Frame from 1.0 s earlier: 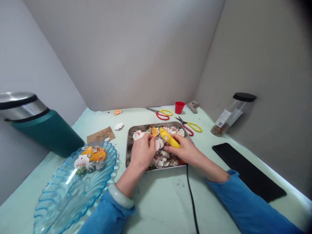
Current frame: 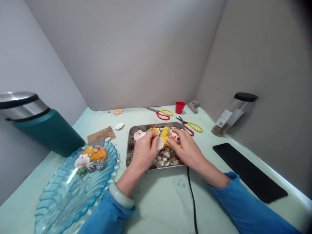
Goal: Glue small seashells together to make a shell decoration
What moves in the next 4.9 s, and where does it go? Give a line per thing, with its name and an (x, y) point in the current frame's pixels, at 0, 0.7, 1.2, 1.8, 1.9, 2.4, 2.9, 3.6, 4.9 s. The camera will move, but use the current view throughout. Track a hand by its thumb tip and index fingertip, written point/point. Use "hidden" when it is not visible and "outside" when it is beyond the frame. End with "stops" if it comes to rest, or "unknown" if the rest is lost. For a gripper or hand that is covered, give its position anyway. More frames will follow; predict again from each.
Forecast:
white scallop shell piece: (160, 144) (164, 150) (166, 148) (167, 150) stops
left hand: (157, 138)/(159, 140) (163, 143)/(165, 146) (163, 142)/(164, 142) (164, 145)/(165, 147) (165, 145)/(166, 147) (164, 145)/(163, 148) (166, 145)/(165, 146) (165, 146)/(166, 146) (165, 146)/(164, 149)
right hand: (169, 140)/(171, 132) (170, 143)/(166, 142) (171, 141)/(170, 146) (170, 144)/(170, 146) (170, 144)/(170, 147) (170, 146)/(170, 147) (170, 144)/(169, 144) (170, 145)/(168, 144) (170, 145)/(170, 148)

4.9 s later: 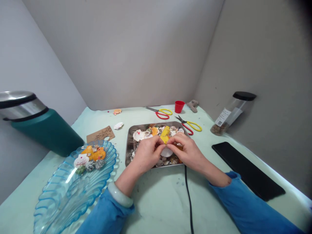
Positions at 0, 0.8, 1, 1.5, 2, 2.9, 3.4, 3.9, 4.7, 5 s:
left hand: (164, 145)/(163, 148) (164, 144)/(165, 146) (165, 144)/(166, 145) stops

